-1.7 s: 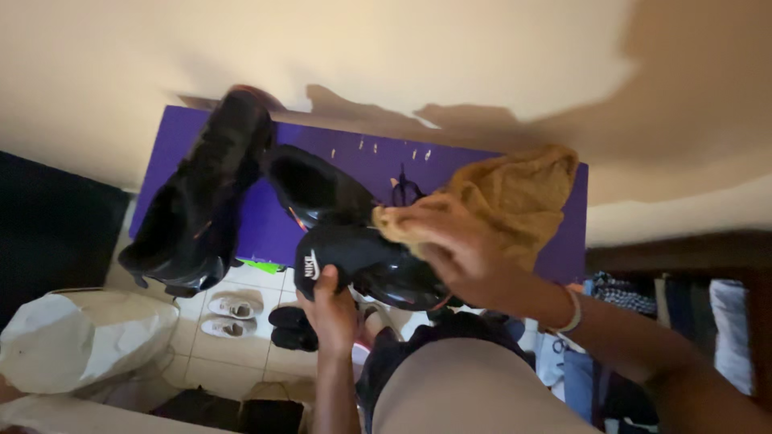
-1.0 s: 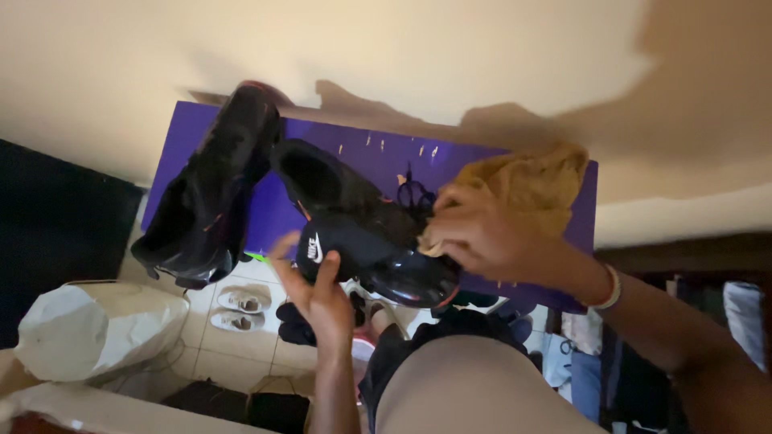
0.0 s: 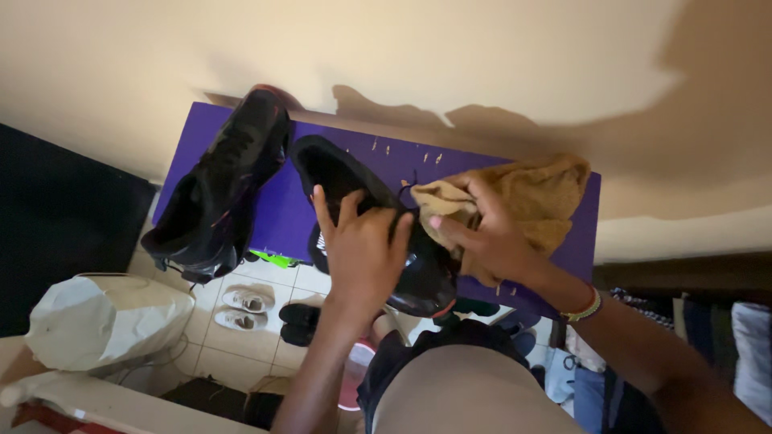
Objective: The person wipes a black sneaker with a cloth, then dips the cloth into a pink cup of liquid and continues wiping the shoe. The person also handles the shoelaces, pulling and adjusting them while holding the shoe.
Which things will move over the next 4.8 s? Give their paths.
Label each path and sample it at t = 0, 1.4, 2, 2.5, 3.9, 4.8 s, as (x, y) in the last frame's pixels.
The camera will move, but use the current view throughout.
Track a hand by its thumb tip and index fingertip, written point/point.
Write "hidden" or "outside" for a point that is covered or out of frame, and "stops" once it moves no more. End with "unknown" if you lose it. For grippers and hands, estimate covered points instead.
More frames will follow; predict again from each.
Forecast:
black Nike sneaker without lace: (376, 219) (382, 219) (384, 220) (386, 223) (397, 224) (394, 223)
tan cloth: (513, 211) (519, 200) (517, 200) (518, 204) (542, 211) (534, 226)
left hand: (410, 224)/(394, 225) (380, 206)/(380, 206) (373, 202)/(380, 220) (381, 203)/(384, 219) (370, 225)/(361, 213) (384, 223)/(379, 208)
right hand: (436, 221)/(440, 194) (459, 254)/(427, 233) (466, 243)/(436, 235) (467, 264)/(446, 262) (412, 214)/(406, 197) (421, 221)/(437, 202)

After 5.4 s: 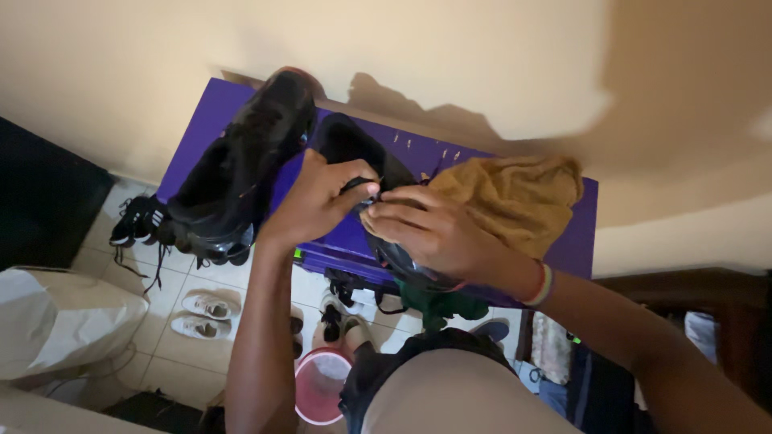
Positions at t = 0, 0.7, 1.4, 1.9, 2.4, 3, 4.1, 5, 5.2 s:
tan cloth: (509, 205) (505, 204) (494, 205) (504, 193) (501, 189) (499, 181) (520, 185) (513, 189) (512, 190)
left hand: (376, 191)/(371, 189) (378, 181)/(390, 163) (378, 179)/(385, 167) (390, 229)/(374, 216) (390, 217)/(370, 212) (383, 209)/(361, 206) (370, 218)/(354, 206) (392, 207)/(385, 194) (393, 208)/(392, 196)
right hand: (389, 233)/(376, 223) (411, 243)/(378, 229) (435, 270)/(404, 261) (443, 259)/(413, 246) (450, 250)/(432, 241) (458, 266)/(441, 267) (464, 228)/(435, 217) (435, 254)/(419, 238) (439, 239)/(432, 208)

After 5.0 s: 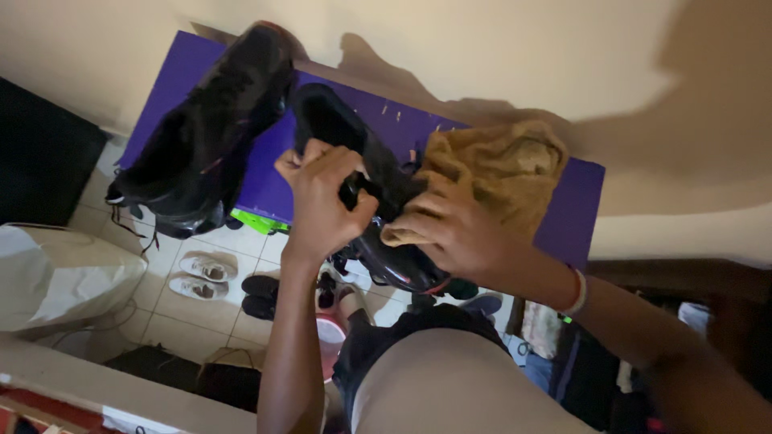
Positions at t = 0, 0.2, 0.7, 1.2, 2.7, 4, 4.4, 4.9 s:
black Nike sneaker without lace: (372, 190) (374, 193) (373, 195) (368, 201) (343, 198) (278, 328) stops
tan cloth: (495, 178) (492, 180) (491, 185) (479, 192) (551, 195) (515, 233) (536, 233) (516, 265)
black shoelace: (411, 165) (411, 165) (411, 165) (411, 165) (411, 165) (412, 372) (430, 372) (465, 371)
left hand: (366, 197)/(359, 185) (368, 199)/(366, 186) (372, 199)/(370, 184) (394, 177)/(379, 173) (425, 158)/(413, 142) outside outside (478, 392)/(470, 384)
right hand: (413, 246)/(395, 230) (417, 231)/(409, 199) (417, 235)/(425, 224) (401, 233)/(400, 225) (609, 159)/(614, 147) (591, 189)/(594, 171) (643, 231)/(619, 212) (596, 285)/(564, 253)

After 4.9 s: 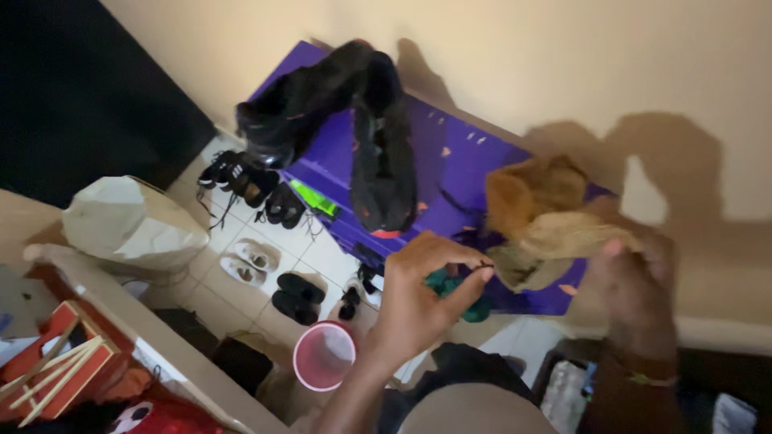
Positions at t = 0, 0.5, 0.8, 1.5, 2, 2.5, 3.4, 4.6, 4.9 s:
tan cloth: (549, 223) (515, 238) (515, 241) (441, 333) outside outside outside outside outside
black shoelace: (480, 247) (440, 230) (443, 230) outside outside outside outside outside outside
left hand: (485, 272)/(481, 264) (506, 277)/(504, 262) (494, 280)/(492, 268) outside outside outside outside outside outside
right hand: (613, 249)/(595, 224) (502, 281)/(499, 245) (501, 290)/(492, 268) outside/(366, 428) outside outside outside outside outside

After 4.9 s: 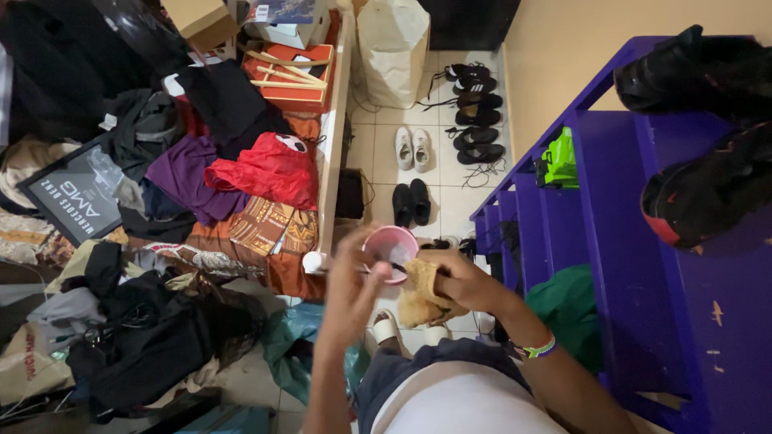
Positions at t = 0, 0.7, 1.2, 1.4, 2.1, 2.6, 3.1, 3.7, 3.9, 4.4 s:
tan cloth: (425, 295) (434, 283) (449, 280) (453, 281) (442, 284) (383, 313) (354, 341) (370, 326) (377, 318) (381, 323)
black shoelace: (388, 265) (387, 259) (431, 249) (424, 265) (412, 268) (337, 316) (330, 341) (333, 329) (332, 335) (328, 326)
left hand: (387, 261)/(374, 238) (354, 236)/(362, 256) (431, 258)/(424, 246) (442, 262)/(431, 267) (419, 270)/(412, 257) (309, 312)/(322, 329) (319, 344)/(322, 349) (311, 344)/(307, 334) (339, 328)/(325, 326) (291, 326)/(311, 341)
right hand: (424, 280)/(410, 270) (435, 268)/(421, 261) (449, 260)/(435, 258) (448, 262)/(436, 264) (434, 269)/(419, 268) (384, 303)/(368, 306) (341, 334)/(338, 344) (371, 309)/(362, 320) (361, 312)/(361, 321) (378, 304)/(369, 311)

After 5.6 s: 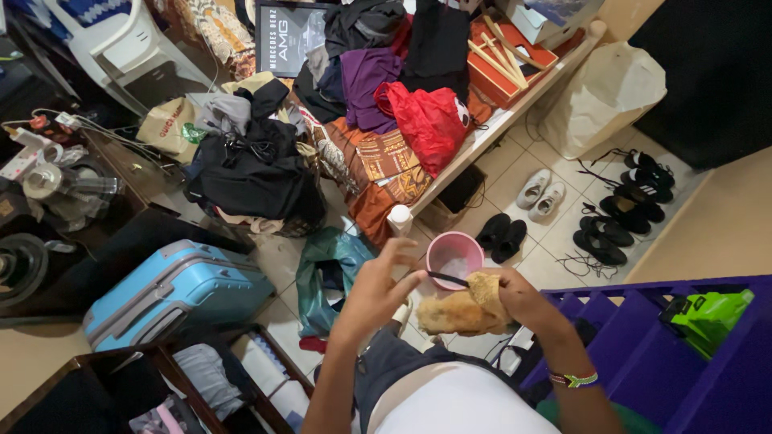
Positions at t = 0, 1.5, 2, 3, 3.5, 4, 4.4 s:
tan cloth: (464, 309) (507, 301) (533, 317) outside outside outside outside
black shoelace: (444, 278) (487, 266) (517, 282) (640, 416) outside outside outside
left hand: (422, 272)/(415, 249) (476, 267)/(480, 271) (508, 293)/(509, 295) (629, 417)/(616, 409) outside outside outside
right hand: (480, 288)/(465, 286) (537, 280)/(509, 279) (525, 282)/(514, 283) unknown

